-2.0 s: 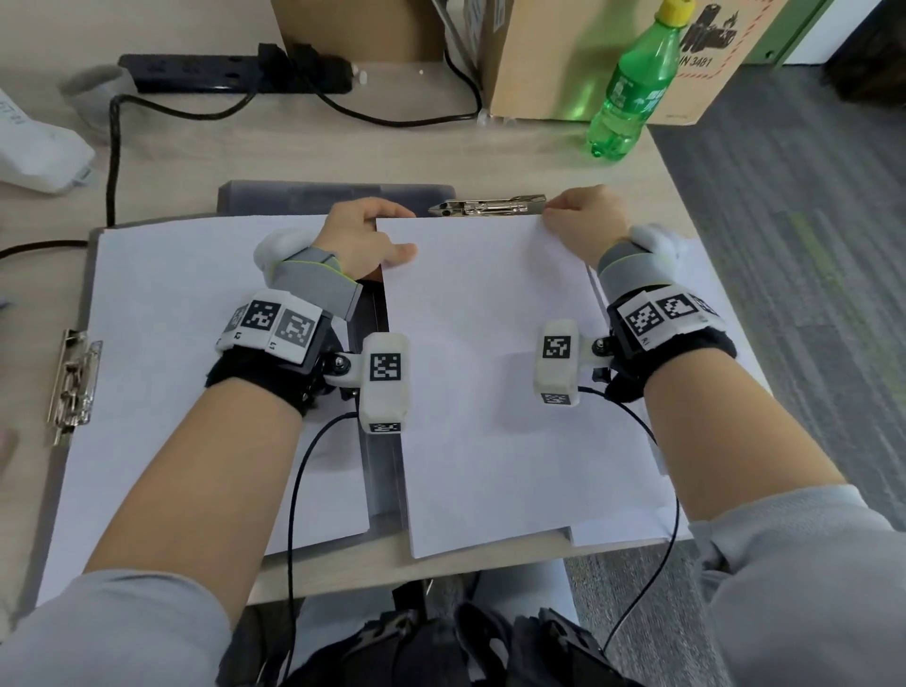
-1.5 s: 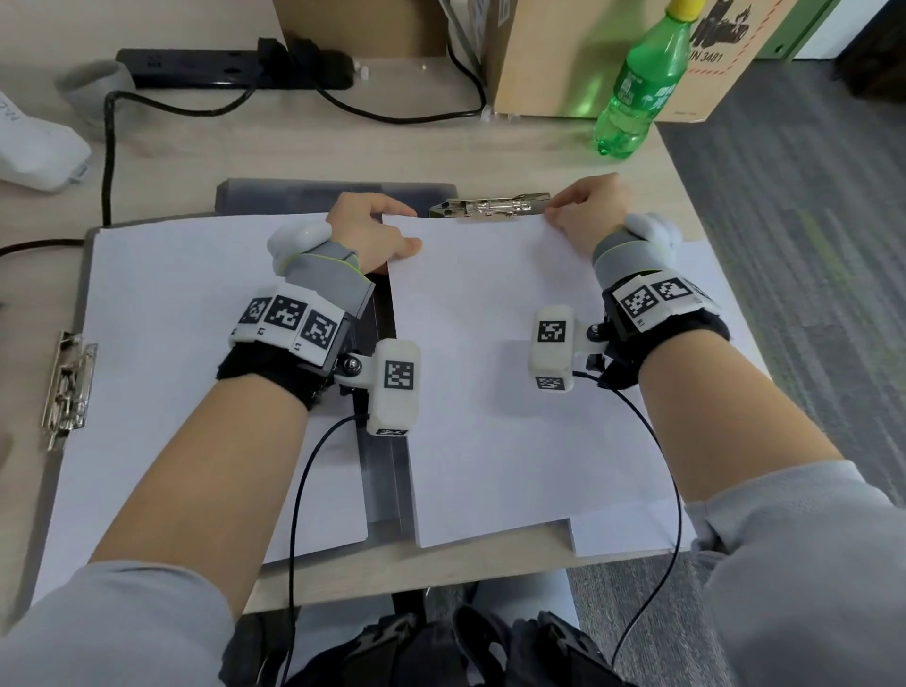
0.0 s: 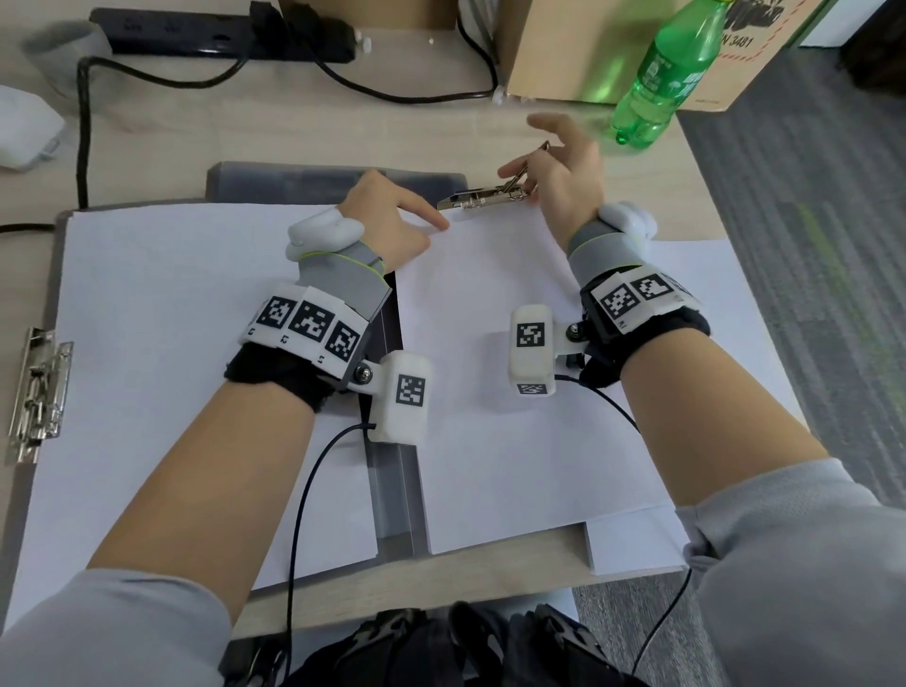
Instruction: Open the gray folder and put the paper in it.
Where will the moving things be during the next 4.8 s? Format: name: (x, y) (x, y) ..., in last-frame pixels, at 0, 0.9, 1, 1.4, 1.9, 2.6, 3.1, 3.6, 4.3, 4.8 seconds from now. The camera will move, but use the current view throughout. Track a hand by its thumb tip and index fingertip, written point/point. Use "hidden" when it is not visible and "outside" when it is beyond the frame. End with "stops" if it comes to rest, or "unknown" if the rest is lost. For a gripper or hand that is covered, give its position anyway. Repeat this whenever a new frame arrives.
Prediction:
gray folder with metal clips: (388, 375) (388, 375) (388, 375) (388, 375) (388, 375) (388, 375) (349, 392) (298, 415) (564, 276) (517, 322)
white paper sheets: (517, 371) (522, 381) (522, 381) (522, 381) (522, 381) (522, 381) (522, 381) (522, 381) (522, 381) (544, 489)
left hand: (418, 234)/(450, 221) (419, 236)/(450, 225) (418, 238)/(451, 227) (420, 240)/(454, 227) (406, 300)/(401, 235) (133, 436)/(84, 373) outside outside (554, 396)/(537, 341) (454, 399)/(388, 344)
right hand: (531, 171)/(520, 135) (436, 182)/(460, 168) (436, 187)/(460, 167) (443, 185)/(463, 170) (490, 264)/(521, 211) (305, 409)/(323, 368) (231, 470)/(264, 416) (79, 571)/(141, 399) (742, 447)/(810, 360) (685, 454)/(698, 412)

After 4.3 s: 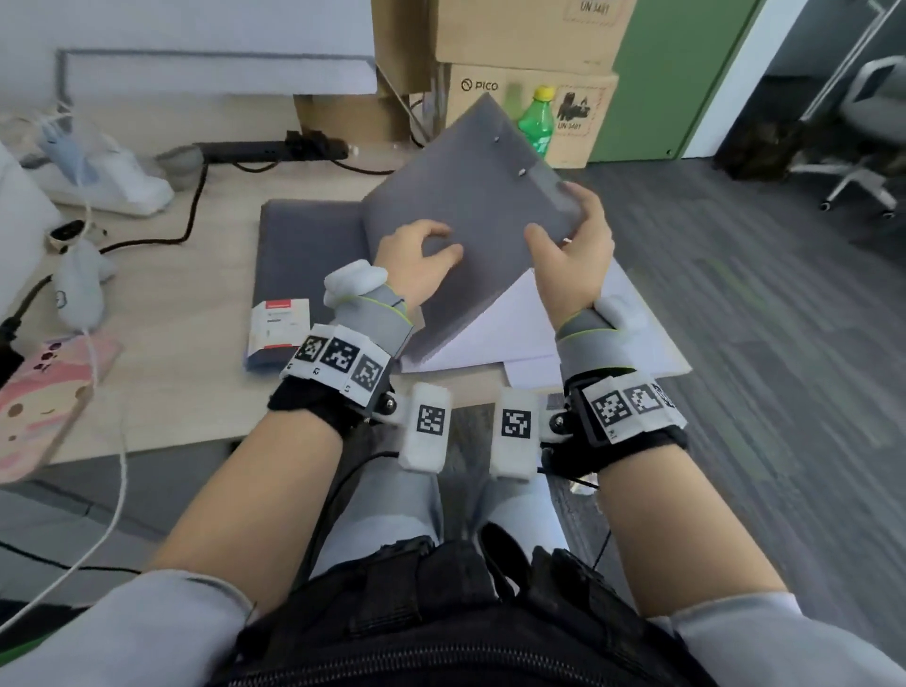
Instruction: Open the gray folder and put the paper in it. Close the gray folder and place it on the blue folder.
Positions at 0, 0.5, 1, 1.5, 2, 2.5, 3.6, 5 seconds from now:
gray folder with metal clips: (474, 227) (463, 281) (439, 247) (378, 262) (385, 267) (387, 255) (385, 257) (305, 284)
translucent gray folder with metal clips: (314, 269) (314, 269) (314, 269) (314, 269) (314, 269) (278, 248) (297, 106) (461, 262)
white paper sheets: (495, 329) (484, 356) hidden hidden hidden hidden hidden hidden
left hand: (458, 245)/(450, 231) (415, 294)/(375, 274) (381, 260)/(356, 246) (299, 282)/(303, 294) (301, 303)/(279, 311) (300, 289)/(296, 290) (274, 167)/(221, 126) (412, 295)/(405, 289)
right hand: (535, 233)/(554, 193) (563, 317)/(573, 302) (541, 281)/(544, 292) (452, 291)/(455, 285) (452, 293)/(467, 289) (462, 284)/(470, 280) (457, 272)/(461, 252) (553, 294)/(562, 286)

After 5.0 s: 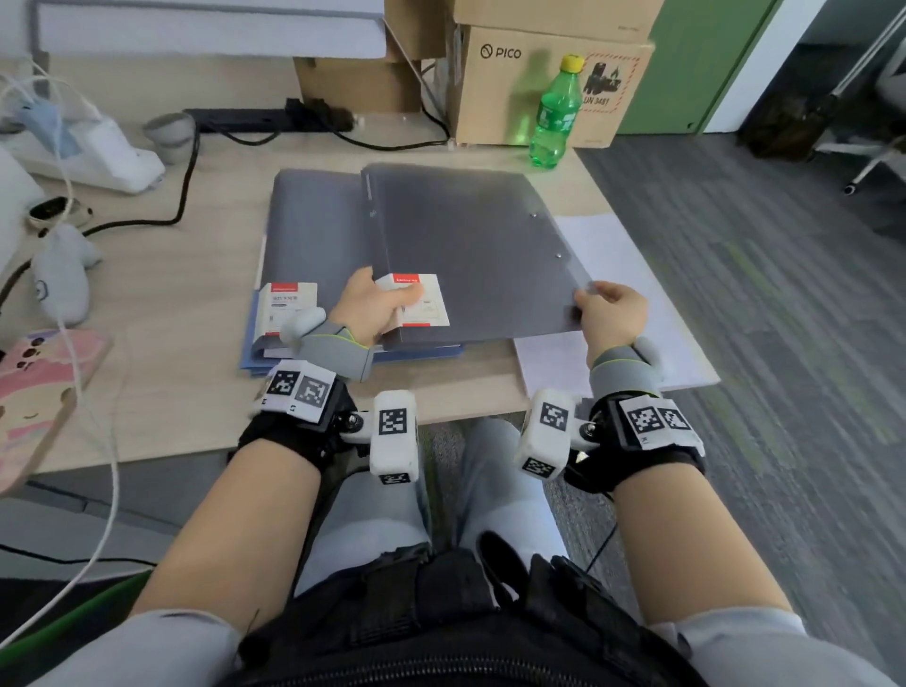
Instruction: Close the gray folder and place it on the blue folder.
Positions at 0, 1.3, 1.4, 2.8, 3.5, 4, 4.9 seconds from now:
translucent gray folder with metal clips: (474, 255) (334, 269) (319, 272) (384, 285) stops
right hand: (574, 294)/(583, 285) (185, 178)/(181, 151) (175, 230)/(177, 202) (253, 288)/(270, 243) (251, 287)/(269, 244) (322, 260)/(315, 252) (612, 307)/(631, 287)

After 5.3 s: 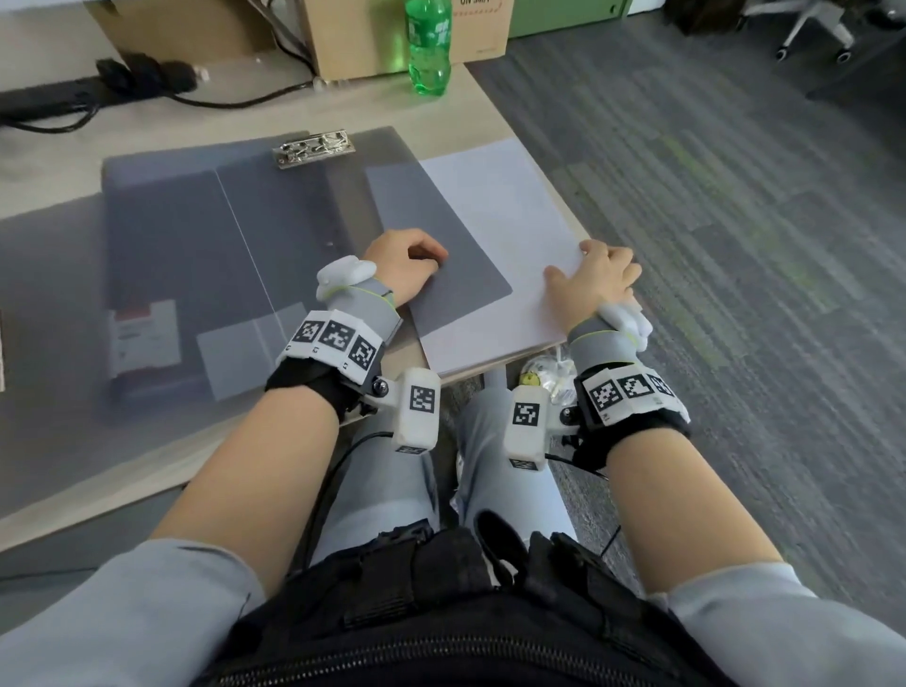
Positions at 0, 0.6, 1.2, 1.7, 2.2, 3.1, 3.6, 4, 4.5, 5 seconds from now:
white paper sheets: (488, 252) (491, 240) (489, 233) (503, 194) (494, 59) (297, 95) (135, 244) (100, 302) (71, 319) (102, 320)
left hand: (428, 267)/(445, 258) (430, 267)/(445, 256) (431, 267)/(443, 256) (426, 263)/(436, 251) (401, 185)/(414, 202) (212, 182)/(210, 155) (28, 309)/(40, 264) outside outside outside
right hand: (555, 269)/(584, 247) (557, 268)/(582, 242) (564, 269)/(572, 242) (599, 189)/(586, 172) (654, 87)/(650, 79) (372, 185)/(377, 170) (224, 233)/(220, 211) (187, 285)/(191, 266) (168, 289)/(173, 279) (167, 297)/(222, 246)

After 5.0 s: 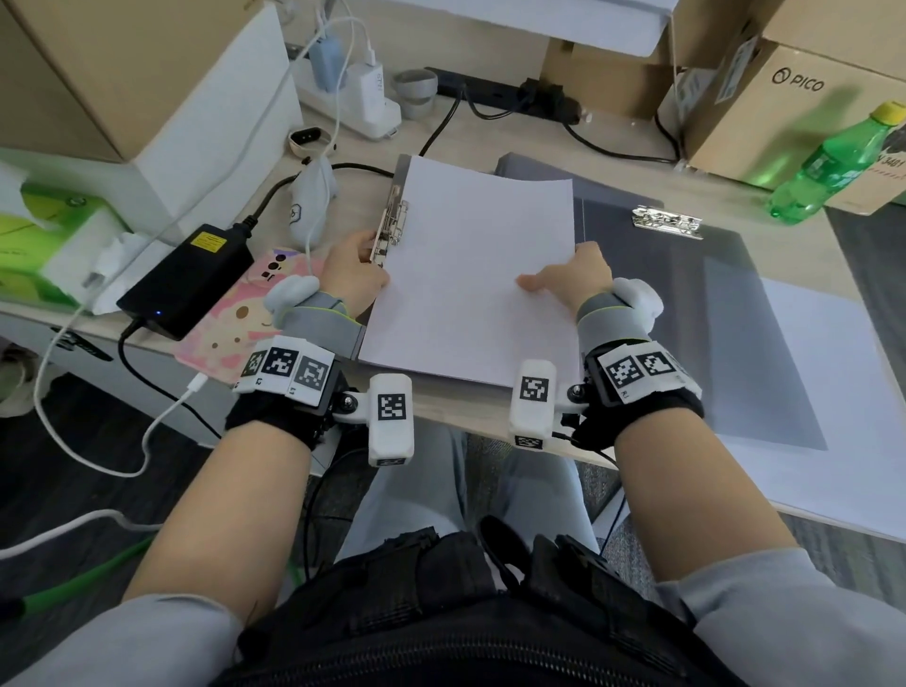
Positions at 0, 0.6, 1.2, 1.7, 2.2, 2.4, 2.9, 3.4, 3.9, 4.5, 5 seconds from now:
white paper sheets: (821, 397) (821, 397) (821, 397) (821, 397) (821, 397) (821, 397) (821, 397) (821, 397) (821, 397) (820, 368) (787, 396)
left hand: (379, 283)/(388, 243) (394, 275)/(394, 225) (393, 233)/(388, 246) (392, 272)/(400, 273) (385, 275)/(384, 266) (389, 271)/(394, 250) (506, 276)/(507, 250) (679, 352)/(687, 329) (663, 344)/(680, 340) (656, 347)/(677, 347) (662, 344)/(674, 338)
right hand: (521, 279)/(570, 261) (458, 272)/(497, 220) (461, 272)/(499, 221) (464, 277)/(504, 225) (461, 273)/(503, 226) (469, 274)/(504, 230) (548, 300)/(558, 270) (778, 376)/(780, 351) (831, 443)/outside outside/(905, 423) (828, 473)/(864, 465)

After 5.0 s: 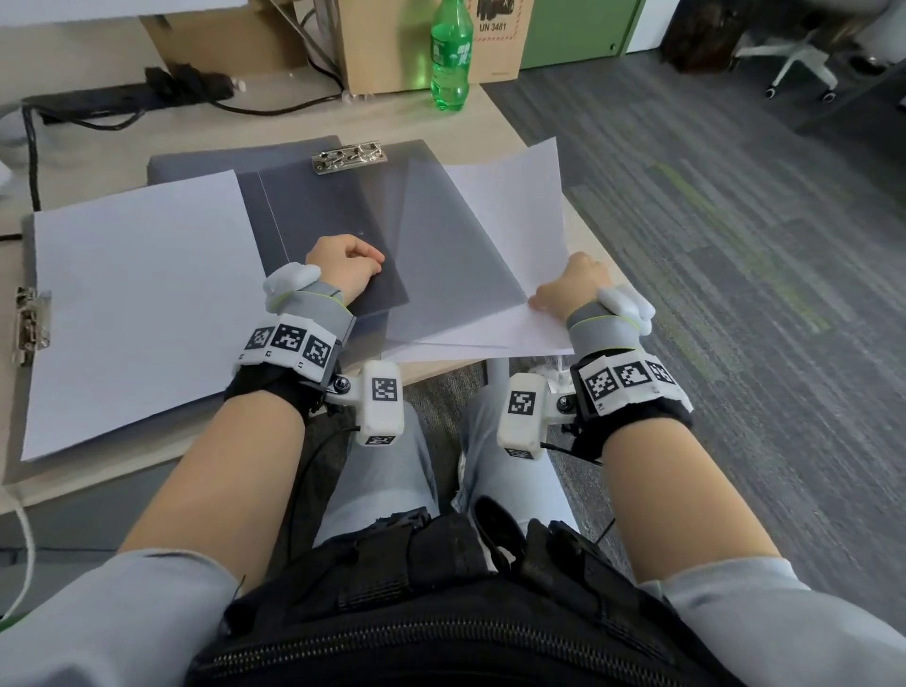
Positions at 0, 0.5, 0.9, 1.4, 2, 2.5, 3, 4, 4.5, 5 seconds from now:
white paper sheets: (488, 255) (490, 266) (495, 245) (520, 60) (477, 70) (454, 66) (440, 76) (393, 265) (397, 273) (397, 280)
left hand: (372, 266)/(382, 255) (377, 270)/(394, 260) (377, 273)/(394, 262) (420, 143)/(407, 140) (380, 145)/(364, 111) (380, 113)/(366, 80) (369, 126)/(364, 96) (293, 215)/(299, 220) (291, 227)/(299, 233) (280, 207)/(285, 218)
right hand: (535, 299)/(562, 277) (541, 313)/(568, 335) (579, 286)/(554, 282) (624, 154)/(605, 128) (515, 150)/(528, 142) (483, 141)/(499, 115) (489, 117)/(501, 121) (458, 189)/(435, 180) (437, 193)/(446, 189) (423, 180)/(432, 165)

